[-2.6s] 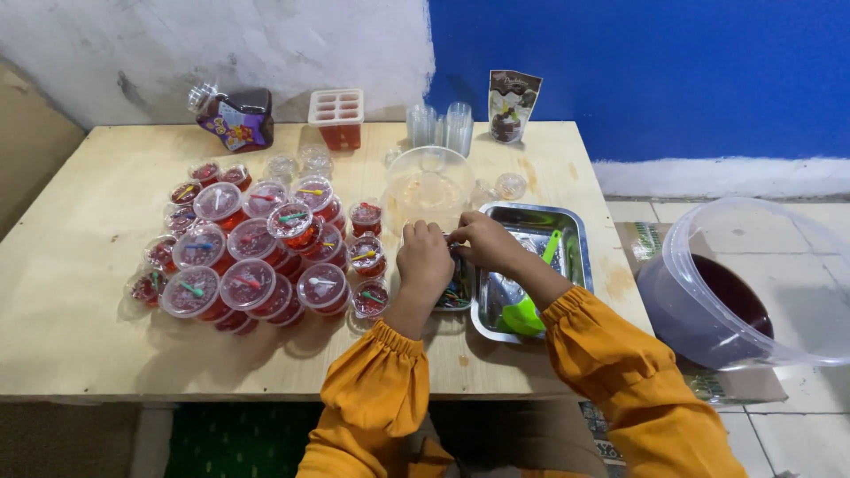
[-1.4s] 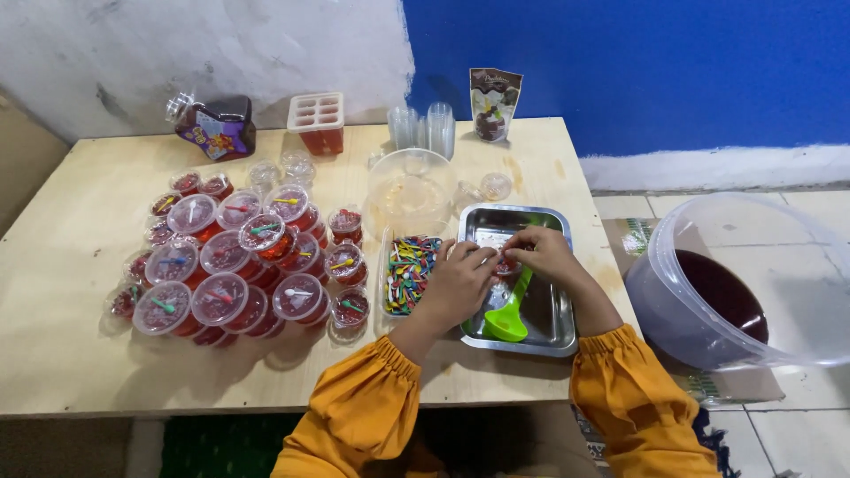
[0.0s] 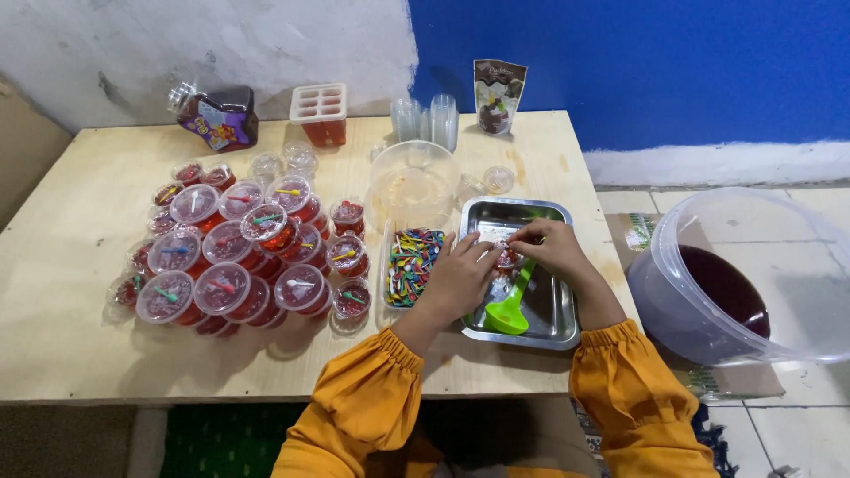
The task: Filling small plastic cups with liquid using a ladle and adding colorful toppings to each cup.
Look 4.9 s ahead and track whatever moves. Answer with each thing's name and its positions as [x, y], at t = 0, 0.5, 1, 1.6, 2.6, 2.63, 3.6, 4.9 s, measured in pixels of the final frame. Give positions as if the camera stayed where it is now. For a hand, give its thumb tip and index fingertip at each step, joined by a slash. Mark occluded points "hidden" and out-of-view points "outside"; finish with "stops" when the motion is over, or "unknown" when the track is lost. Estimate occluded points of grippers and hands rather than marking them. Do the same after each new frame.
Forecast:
small lidded cup of red liquid: [506, 258] [503, 255] [502, 259] [500, 244] [397, 220] [391, 218] [287, 170] hidden
tiny blue plastic spoon: [507, 251] [502, 254] [502, 254] [499, 237] [397, 213] [392, 211] [286, 165] hidden
left hand: [499, 273]/[501, 250] [493, 272]/[491, 241] [490, 271]/[484, 248] [489, 258]/[479, 233] [395, 235]/[374, 210] [389, 234]/[369, 208] [282, 185]/[279, 168] [329, 144]/[325, 128]
right hand: [509, 248]/[510, 239] [516, 238]/[515, 231] [512, 241]/[509, 241] [514, 226]/[510, 231] [413, 203]/[419, 208] [409, 201]/[414, 206] [303, 164]/[307, 163] [356, 158]/[366, 162]

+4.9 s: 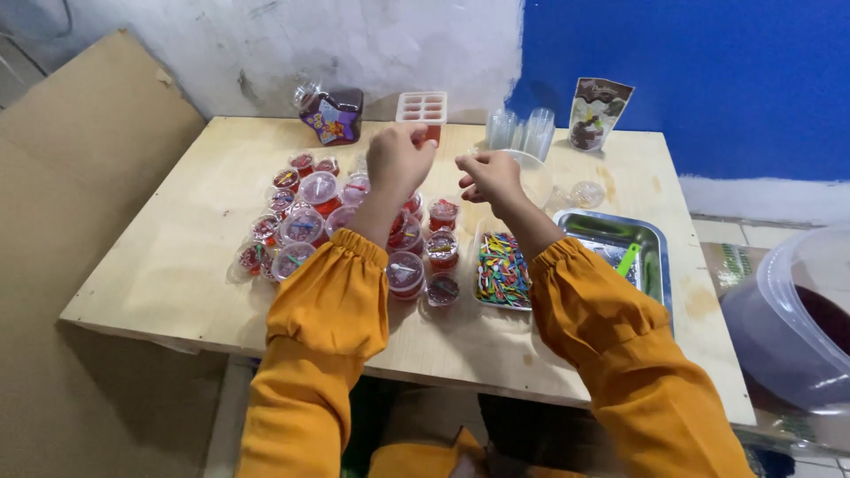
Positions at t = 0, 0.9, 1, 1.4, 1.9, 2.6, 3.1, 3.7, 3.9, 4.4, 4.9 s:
small clear cup with hinged lid: [587, 195] [590, 184] [591, 183] [592, 178] [599, 198] [601, 211] [593, 206] [582, 200] [589, 204] [602, 220] [598, 218]
green plastic ladle: [626, 263] [626, 263] [626, 263] [626, 263] [626, 263] [626, 263] [626, 263] [626, 263] [626, 263] [617, 294] [593, 277]
left hand: [432, 147]/[429, 132] [569, 218]/[576, 171] [570, 226]/[579, 176] [582, 236]/[595, 184] [596, 251]/[615, 207] [592, 225]/[596, 191] [595, 218]/[591, 187] [593, 209]/[580, 177] [604, 212]/[587, 184] [620, 236]/[591, 193] [616, 232]/[587, 191]
right hand: [454, 162]/[460, 167] [568, 205]/[571, 196] [571, 206]/[571, 201] [591, 199]/[591, 193] [610, 212]/[611, 201] [608, 212]/[606, 215] [627, 195]/[621, 203] [625, 207]/[623, 188] [627, 208]/[626, 184] [637, 268]/[624, 253] [627, 266]/[626, 256]

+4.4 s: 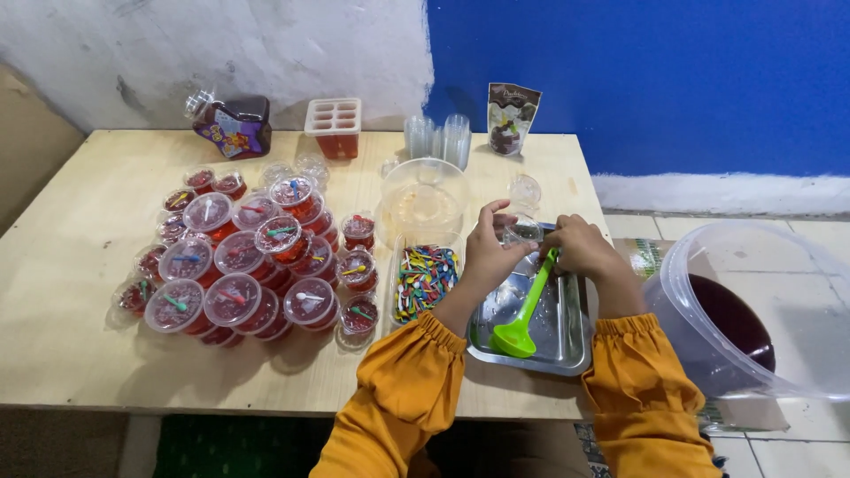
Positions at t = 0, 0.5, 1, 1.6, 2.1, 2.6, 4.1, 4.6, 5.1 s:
small clear cup with hinged lid: [519, 231] [515, 229] [510, 218] [504, 220] [520, 221] [643, 256] [683, 275] stops
green plastic ladle: [523, 317] [501, 300] [533, 261] [512, 266] [558, 262] [830, 250] [723, 285] [726, 306] [722, 297]
left hand: [536, 248]/[507, 206] [532, 244]/[503, 203] [525, 233]/[493, 194] [518, 232]/[486, 194] [536, 237]/[506, 197] [658, 278]/[630, 228] [710, 299]/[674, 246] stops
right hand: [558, 273]/[546, 259] [550, 272]/[548, 263] [578, 228]/[582, 202] [512, 256]/[509, 250] [584, 235]/[579, 236] outside [710, 289]/[709, 281] [708, 288]/[711, 301] [704, 304]/[702, 295]

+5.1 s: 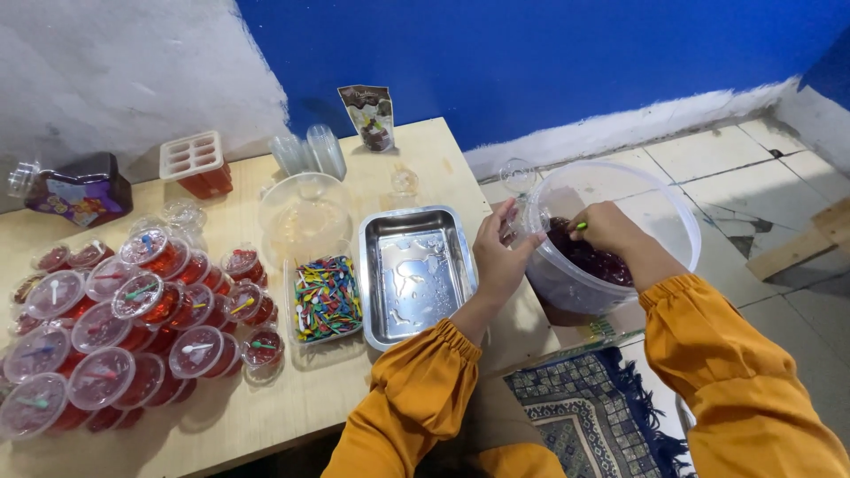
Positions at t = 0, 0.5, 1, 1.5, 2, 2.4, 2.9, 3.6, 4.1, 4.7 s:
green plastic ladle: [578, 228] [569, 234] [580, 234] [578, 236] [603, 217] [624, 184] [589, 175] [579, 180] [599, 203] [588, 224]
right hand: [569, 238]/[567, 231] [557, 227]/[559, 233] [573, 245]/[572, 239] [568, 212]/[572, 226] [636, 165]/[625, 182] [686, 126]/[668, 143] [648, 125]/[632, 144] [641, 147]/[623, 157] [632, 162]/[624, 175] [592, 193]/[596, 205]

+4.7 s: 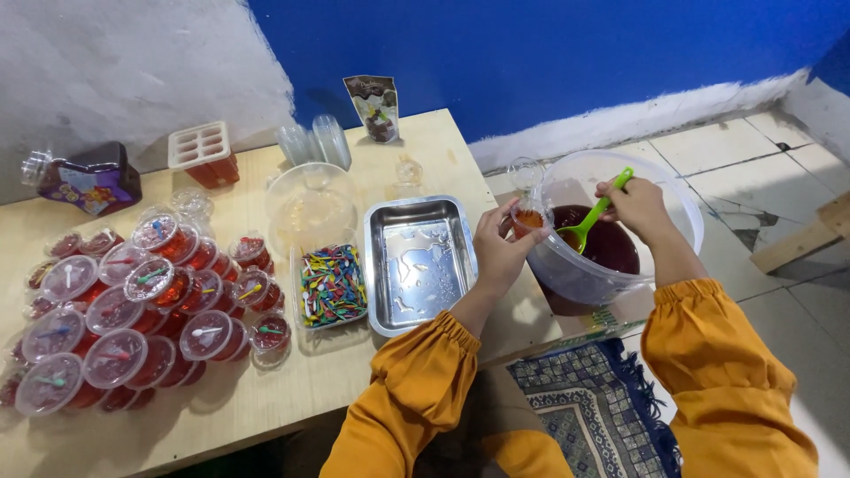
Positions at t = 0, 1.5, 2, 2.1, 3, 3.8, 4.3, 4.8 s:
small clear cup with hinged lid: [530, 218] [530, 216] [527, 215] [527, 215] [443, 217] [386, 230] [396, 241] [395, 242]
green plastic ladle: [592, 216] [590, 170] [580, 176] [581, 177] [479, 191] [419, 257] [404, 278] [394, 293]
left hand: [550, 230]/[516, 198] [548, 229]/[518, 198] [544, 228]/[515, 197] [543, 227]/[515, 198] [463, 233]/[431, 201] [403, 247]/[379, 215] [411, 259]/[387, 225] [409, 259]/[385, 226]
right hand: [596, 185]/[601, 198] [651, 126]/[631, 143] [649, 145]/[632, 157] [651, 150]/[636, 162] [548, 143]/[534, 160] [441, 188]/[442, 203] [408, 218]/[433, 221] [419, 198]/[408, 198]

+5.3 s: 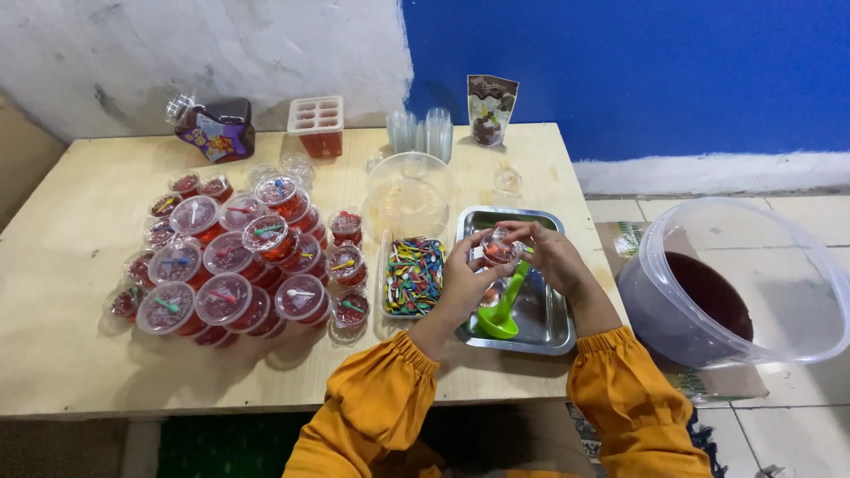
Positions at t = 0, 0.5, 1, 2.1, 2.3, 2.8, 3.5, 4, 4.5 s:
left hand: [511, 266]/[489, 232] [503, 246]/[496, 231] [491, 244]/[492, 231] [495, 245]/[498, 239] [496, 246]/[497, 238] [495, 249]/[497, 240] stops
right hand: [535, 219]/[504, 237] [505, 251]/[506, 242] [504, 248]/[508, 226] [509, 252]/[508, 242] [509, 251]/[509, 242] [512, 253]/[510, 243] [511, 250]/[509, 243] [509, 253]/[509, 245] [516, 271]/[507, 246]

